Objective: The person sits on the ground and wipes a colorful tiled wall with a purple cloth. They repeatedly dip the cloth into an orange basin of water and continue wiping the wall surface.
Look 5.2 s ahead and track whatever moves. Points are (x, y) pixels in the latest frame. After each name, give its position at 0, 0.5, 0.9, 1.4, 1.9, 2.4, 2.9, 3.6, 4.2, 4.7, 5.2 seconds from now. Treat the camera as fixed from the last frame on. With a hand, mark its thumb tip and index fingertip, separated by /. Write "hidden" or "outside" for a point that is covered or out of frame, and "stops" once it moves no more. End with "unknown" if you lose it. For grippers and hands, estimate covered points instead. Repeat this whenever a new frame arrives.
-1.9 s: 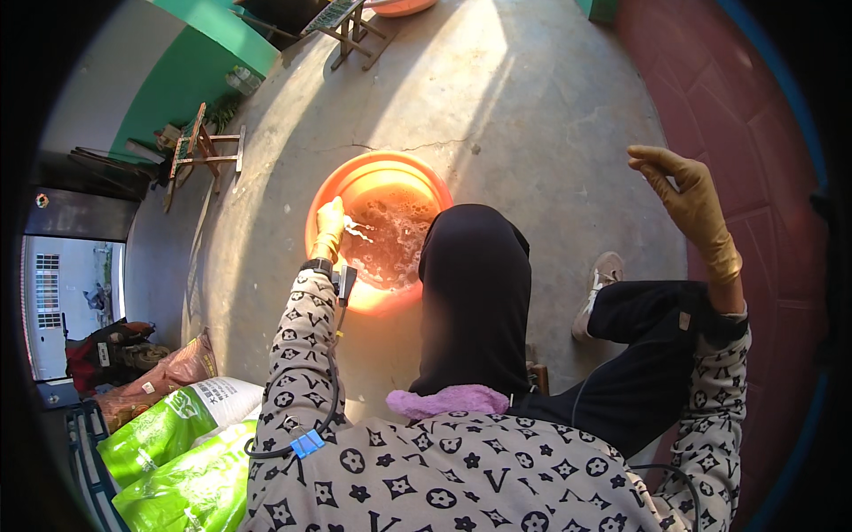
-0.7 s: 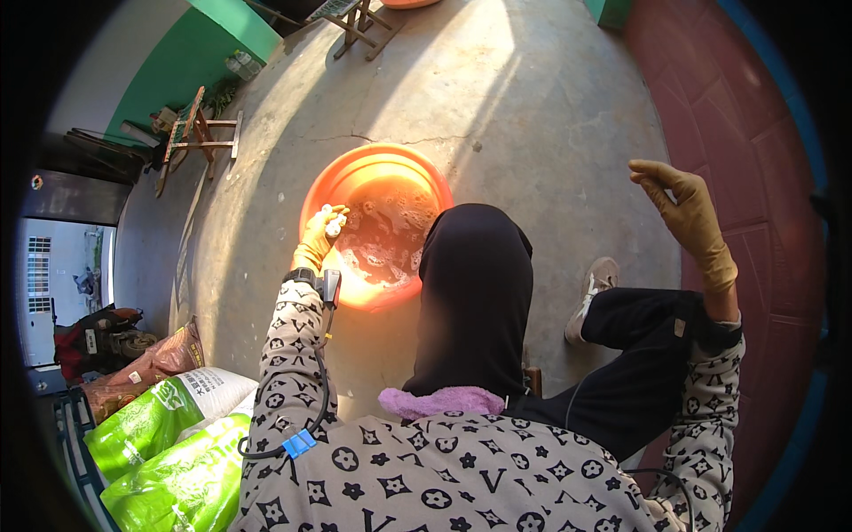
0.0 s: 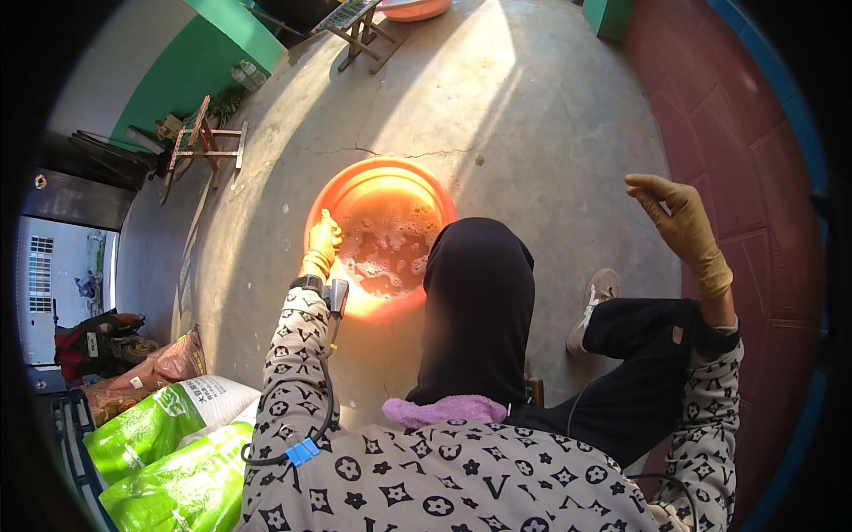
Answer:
small white rag: (334, 239) (334, 240) (343, 244) (341, 242) (334, 242) hidden hidden (344, 248) (619, 122) (649, 135) (673, 148)
left hand: (323, 207)/(332, 226) (326, 213)/(331, 229) (328, 215)/(343, 229) (334, 219)/(342, 223) (320, 215)/(331, 229) (320, 215)/(326, 236) (319, 214)/(326, 235) (351, 237)/(359, 239) (604, 67)/(622, 89) (652, 133)/(659, 162) (691, 197)/(689, 174)
right hand: (637, 196)/(628, 178) (635, 197)/(628, 180) (633, 196)/(627, 181) (634, 198)/(627, 183) (632, 198)/(625, 184) (631, 199)/(625, 184) (631, 200)/(624, 184) (629, 198)/(623, 184) (621, 154)/(647, 101) (681, 146)/(662, 141) (666, 151)/(671, 130)

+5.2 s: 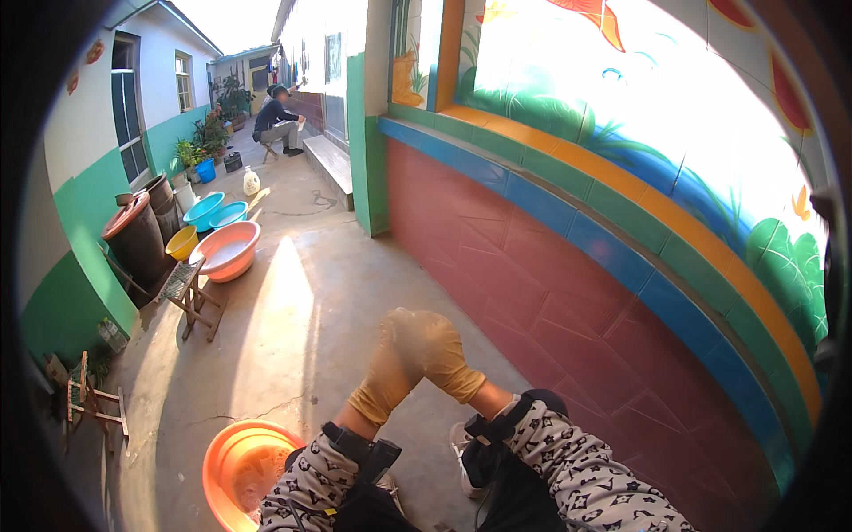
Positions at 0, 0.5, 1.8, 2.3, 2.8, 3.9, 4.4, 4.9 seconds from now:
small white rag: (409, 323) (433, 316) (682, 273) (688, 253) hidden (691, 282) (566, 181) (481, 138)
purple cloth: hidden hidden (411, 460) outside outside (445, 382) (447, 320) (388, 330)
left hand: (437, 346)/(439, 327) (409, 481)/(418, 452) (371, 417)/(401, 413) (435, 531)/outside outside (473, 377)/(456, 392) (477, 320)/(462, 334) (455, 342)/(443, 342)
right hand: (401, 332)/(395, 316) (430, 311)/(429, 303) (653, 281)/(663, 261) (681, 262)/(693, 266) (715, 284)/(720, 278) (671, 275)/(674, 274) (541, 190)/(549, 179) (452, 145)/(461, 139)

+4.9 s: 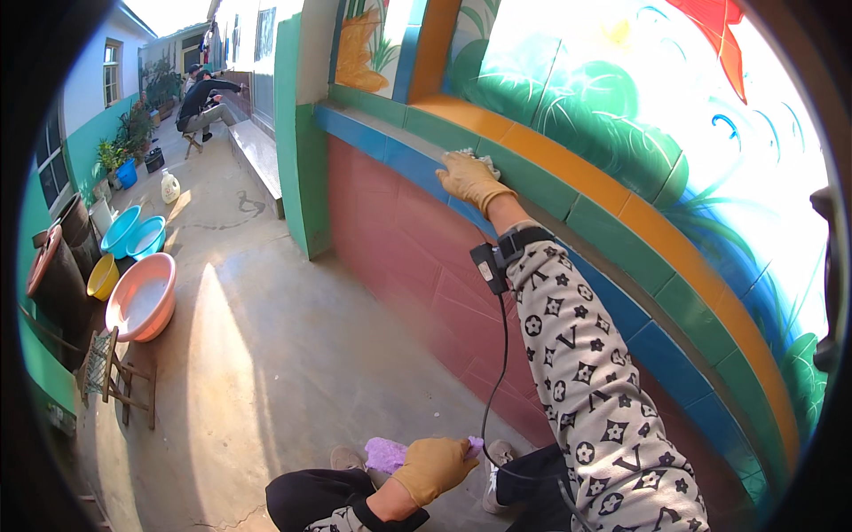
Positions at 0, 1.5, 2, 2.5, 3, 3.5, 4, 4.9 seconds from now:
small white rag: (477, 162) (675, 313) (684, 316) (671, 315) (556, 230) (464, 171) (447, 158) (364, 119)
purple cloth: (391, 455) (384, 451) (378, 450) (387, 453) (388, 461) (379, 465) (371, 463) (361, 458)
left hand: (479, 459)/(459, 454) (462, 456)/(440, 466) (461, 459)/(438, 463) (467, 463)/(444, 465) (475, 478)/(453, 469) (465, 481)/(446, 473) (453, 478)/(438, 471) (436, 469)/(426, 466)
right hand: (437, 171)/(445, 160) (653, 343)/(660, 308) (709, 303)/(703, 285) (670, 347)/(679, 322) (546, 262)/(554, 221) (461, 186)/(462, 163) (455, 186)/(455, 160) (370, 132)/(372, 131)

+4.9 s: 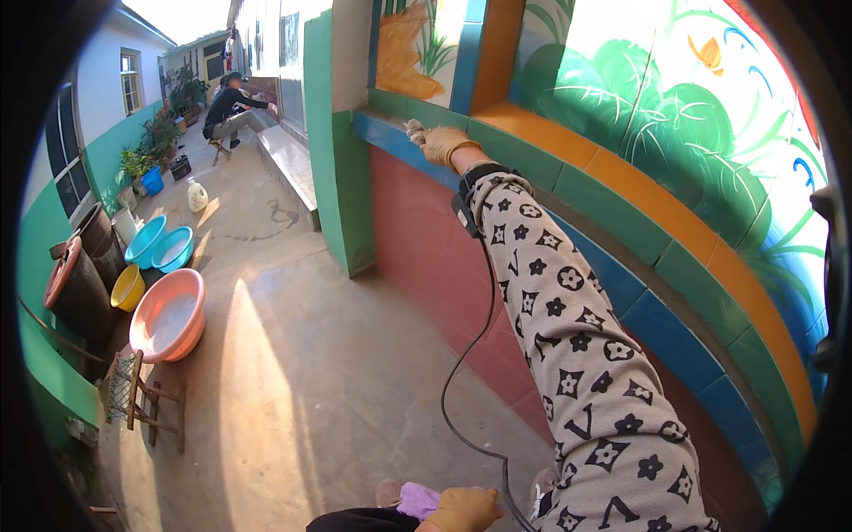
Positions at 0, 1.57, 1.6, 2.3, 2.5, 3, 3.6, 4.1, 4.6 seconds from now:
small white rag: (415, 130) (727, 357) (730, 361) (735, 368) (729, 368) (783, 453) (771, 426) (722, 349) (769, 428)
purple cloth: (419, 500) (459, 494) (458, 493) (500, 520) (493, 519) stops
left hand: (498, 510)/(486, 505) (524, 512)/(508, 511) (524, 513)/(509, 509) (525, 521)/(508, 518) (523, 518)/(503, 517) (520, 519)/(502, 515) (523, 524)/(506, 519) (530, 525)/(508, 516) (526, 526)/(507, 512)
right hand: (424, 146)/(424, 144) (730, 381)/(733, 371) (735, 384)/(737, 376) (741, 382)/(739, 372) (733, 381)/(729, 378) (783, 463)/(784, 457) (770, 442)/(770, 433) (713, 361)/(718, 363) (772, 438)/(771, 438)

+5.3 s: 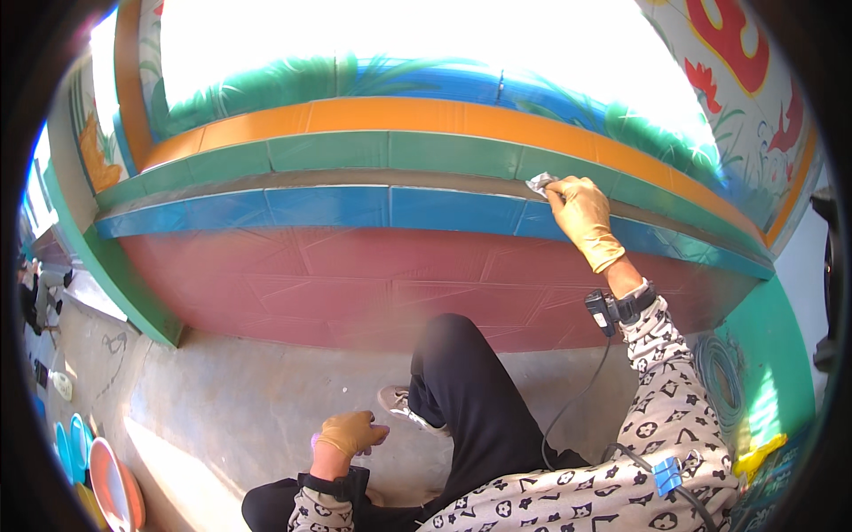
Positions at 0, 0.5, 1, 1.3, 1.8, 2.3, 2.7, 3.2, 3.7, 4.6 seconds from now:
small white rag: (542, 185) (356, 170) (243, 184) (204, 191) (158, 204) (147, 203) (195, 189) (294, 179) (308, 106) (173, 131)
purple cloth: (321, 442) (328, 442) (328, 445) (326, 456) (332, 468) (328, 462) (324, 453) (329, 444) (336, 448) (322, 488)
left hand: (383, 431)/(374, 438) (394, 426)/(380, 430) (395, 421)/(381, 421) (391, 432)/(379, 428) (382, 438)/(379, 443) (381, 432)/(378, 436) (386, 426)/(378, 425) (390, 426)/(384, 427) (398, 428)/(387, 426) (374, 456)/(369, 459)
right hand: (550, 194)/(551, 192) (368, 178)/(372, 175) (249, 185)/(253, 183) (210, 191)/(214, 191) (154, 209)/(161, 209) (148, 206)/(153, 204) (199, 194)/(203, 189) (316, 178)/(307, 175) (316, 111)/(318, 106) (174, 132)/(179, 129)

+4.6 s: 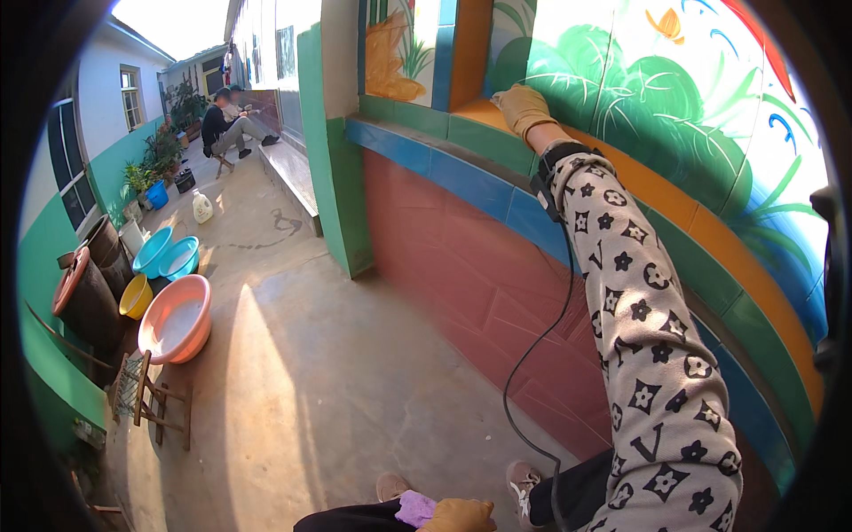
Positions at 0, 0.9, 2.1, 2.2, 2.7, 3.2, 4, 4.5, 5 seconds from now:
small white rag: (498, 100) (529, 121) (783, 267) (788, 272) (713, 233) (802, 328) (800, 353) (690, 255) (598, 192)
purple cloth: (417, 509) (429, 493) (484, 512) (451, 489) (479, 518) (475, 512) (480, 515) (447, 495) (438, 504)
left hand: (492, 518)/(482, 516) (503, 509)/(490, 501) (513, 513)/(499, 504) (512, 514)/(498, 505) (508, 519)/(491, 510) (507, 515)/(489, 505) (507, 518)/(491, 509) stops
right hand: (501, 102)/(504, 101) (539, 133)/(536, 128) (795, 273)/(788, 269) (800, 270)/(793, 267) (723, 237)/(718, 237) (807, 336)/(811, 336) (803, 366)/(802, 365) (695, 249)/(692, 250) (611, 185)/(611, 180)

